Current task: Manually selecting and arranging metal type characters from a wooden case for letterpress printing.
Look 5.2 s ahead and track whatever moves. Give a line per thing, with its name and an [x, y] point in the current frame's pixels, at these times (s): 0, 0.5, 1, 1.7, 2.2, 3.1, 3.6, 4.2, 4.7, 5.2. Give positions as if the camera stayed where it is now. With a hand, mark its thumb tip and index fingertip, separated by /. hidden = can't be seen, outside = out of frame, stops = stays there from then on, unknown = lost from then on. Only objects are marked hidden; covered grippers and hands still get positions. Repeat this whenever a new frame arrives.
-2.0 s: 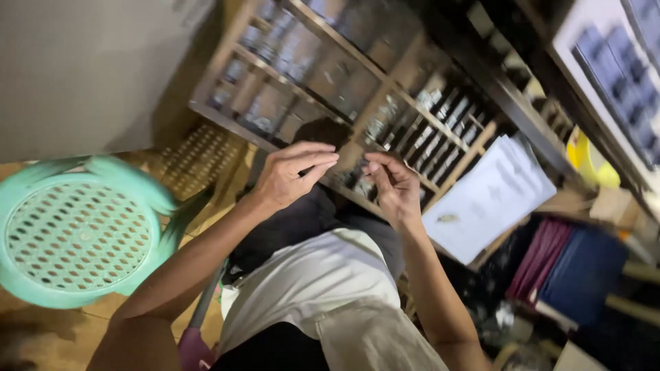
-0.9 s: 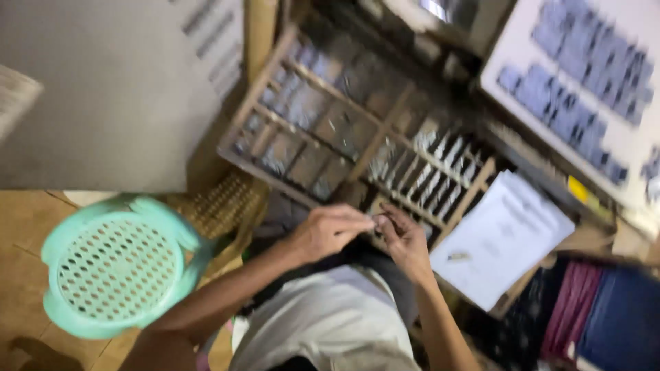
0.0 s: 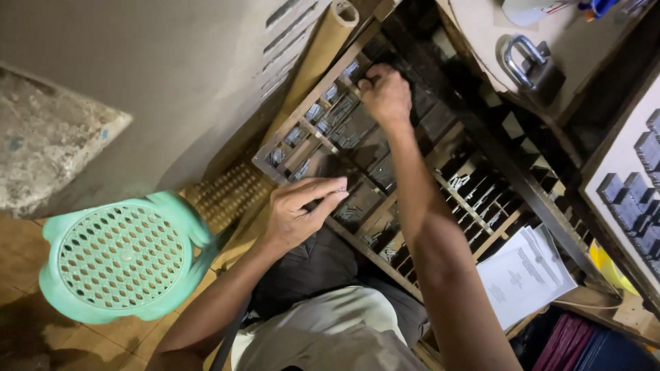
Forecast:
short row of gray metal type: [343, 191] [354, 205] [420, 273] [436, 292] [422, 283] hidden hidden hidden hidden hidden
left hand: [345, 194]/[345, 181] [356, 206]/[362, 193] [417, 269]/[427, 270] [425, 286]/[449, 286] [423, 282]/[438, 279] [379, 250]/[391, 253] [401, 290]/[415, 292] [391, 294]/[400, 292] [394, 292]/[405, 286] [393, 288]/[401, 280]
right hand: [365, 83]/[368, 78] [383, 185]/[391, 173] [437, 272]/[437, 263] [442, 288]/[434, 287] [430, 280]/[418, 274] [371, 242]/[369, 235] [455, 298]/[456, 295] [436, 282]/[442, 275] [435, 273]/[436, 268] [430, 273]/[429, 269]

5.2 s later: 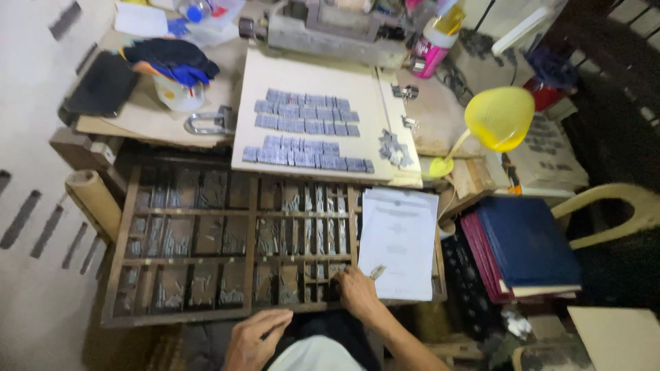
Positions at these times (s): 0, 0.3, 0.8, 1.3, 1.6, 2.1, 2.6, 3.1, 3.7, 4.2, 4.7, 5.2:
short row of gray metal type: hidden hidden hidden [321, 304] [320, 303] [316, 302] [315, 304] [319, 304] hidden hidden [336, 192] [339, 89]
left hand: [288, 325]/[292, 312] [284, 321]/[288, 312] [288, 323]/[292, 312] [317, 311]/[323, 296] [318, 307]/[320, 293] [315, 305]/[319, 294] [314, 311]/[320, 295] [315, 310]/[323, 295] [318, 326]/[328, 313] [311, 321]/[319, 283] [293, 294]/[273, 254] [234, 292]/[226, 269]
right hand: [340, 284]/[339, 282] [347, 296]/[338, 286] [337, 280]/[336, 284] [319, 311]/[318, 302] [323, 312]/[319, 298] [322, 309]/[318, 299] [319, 311]/[318, 300] [322, 305]/[323, 298] [323, 311]/[324, 305] [312, 309]/[320, 308] [343, 206]/[352, 191] [343, 97]/[349, 88]

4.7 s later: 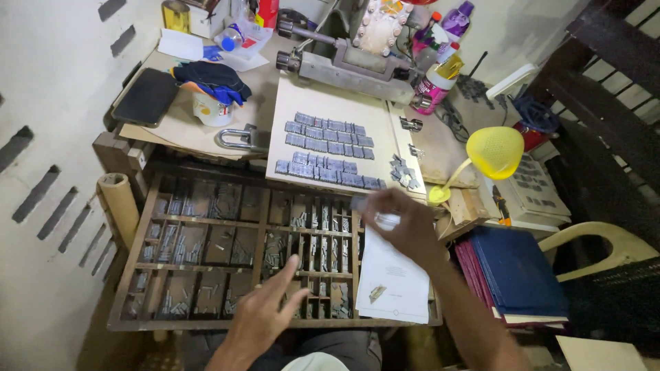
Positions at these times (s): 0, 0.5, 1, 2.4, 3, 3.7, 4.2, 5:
short row of gray metal type: [360, 203] [361, 119] hidden hidden hidden [350, 111] stops
thin gray metal type piece: hidden hidden hidden hidden [322, 285] [326, 293] [397, 158] [363, 115]
left hand: [307, 300]/[294, 259] [243, 301]/[237, 278] [243, 299]/[237, 276] [243, 286]/[243, 270] [313, 288]/[314, 278] [311, 305]/[323, 291] [292, 303]/[283, 264] [233, 302]/[230, 288]
right hand: [362, 218]/[370, 204] [362, 126]/[368, 119] [343, 119]/[359, 112] [313, 255]/[311, 258] [329, 288]/[331, 284] [333, 290]/[329, 291] [395, 166]/[396, 169] [365, 110]/[363, 115]

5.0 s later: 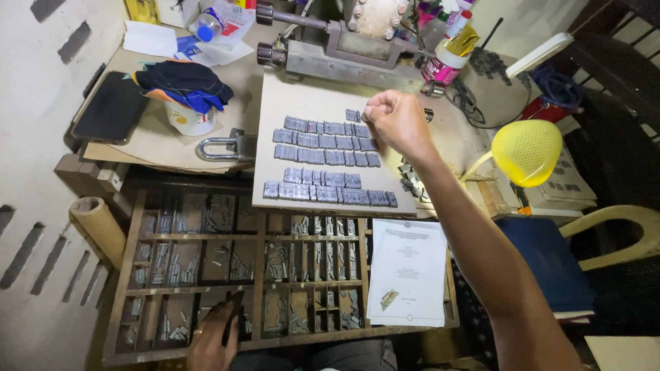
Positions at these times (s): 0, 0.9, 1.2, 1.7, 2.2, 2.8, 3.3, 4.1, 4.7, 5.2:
flat gray metal spacer: hidden hidden hidden hidden hidden hidden [418, 170] [356, 113] [349, 113] hidden
left hand: [236, 321]/[231, 306] [238, 319]/[233, 304] [239, 318]/[233, 303] [235, 310]/[221, 288] [234, 305]/[220, 284] [236, 302]/[222, 284] [234, 310]/[221, 287] [233, 311]/[223, 290] stops
right hand: [367, 109]/[365, 115] [338, 102]/[337, 119] [365, 99]/[356, 102] [448, 165]/[438, 157] [446, 165]/[435, 157] [433, 174]/[427, 164] [422, 173]/[417, 177] [354, 108]/[357, 112] [342, 101]/[351, 113] [324, 118]/[330, 112]

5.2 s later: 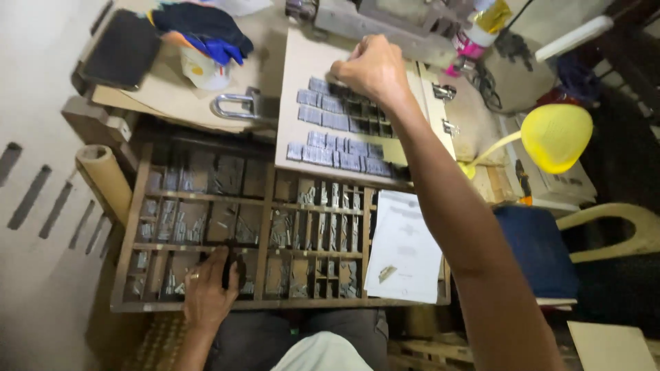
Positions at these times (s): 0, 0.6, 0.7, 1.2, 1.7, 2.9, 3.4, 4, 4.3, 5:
left hand: [235, 267]/[226, 250] [233, 263]/[225, 246] [234, 256]/[227, 244] [244, 260]/[236, 247] [244, 261]/[233, 243] [235, 263]/[226, 245] [248, 304]/[249, 283] [238, 343]/[240, 334] [238, 333]/[237, 330] [275, 325]/[287, 313]
right hand: [344, 78]/[352, 72] [331, 72]/[355, 67] [359, 118]/[376, 117] [402, 269]/[400, 275] [405, 276]/[404, 275] [418, 270]/[422, 264] [357, 285]/[357, 279] [241, 295]/[235, 273] [238, 280]/[235, 278] [311, 295]/[307, 289]

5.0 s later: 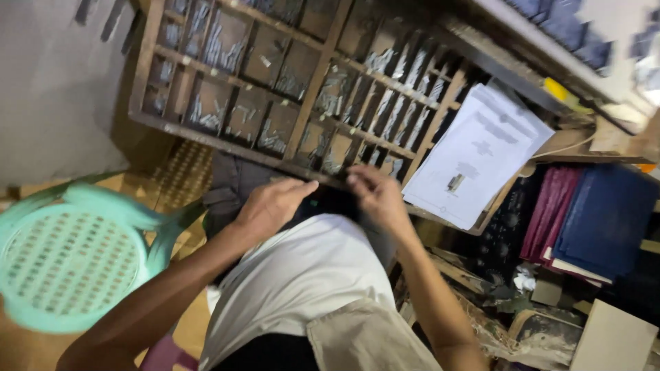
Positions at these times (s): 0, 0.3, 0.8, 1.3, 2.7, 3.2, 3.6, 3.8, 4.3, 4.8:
small bunch of metal type: hidden hidden hidden hidden [327, 184] [305, 173] [287, 155] [279, 155] [281, 148] [291, 152]
left hand: [300, 193]/[316, 185] [298, 192]/[309, 184] [290, 180]/[300, 169] [285, 175]/[295, 165] [317, 194]/[332, 182] [296, 175]/[313, 170] [282, 164]/[288, 151] [283, 157]/[286, 139] [284, 151]/[283, 128] [288, 156]/[294, 144]
right hand: [348, 177]/[345, 169] [321, 164]/[325, 157] [316, 160]/[321, 150] [317, 161]/[314, 152] [328, 187]/[325, 183] [359, 55]/[360, 56] [372, 34]/[363, 29] [350, 50]/[356, 45] [353, 42]/[359, 42] [355, 58]/[355, 49]

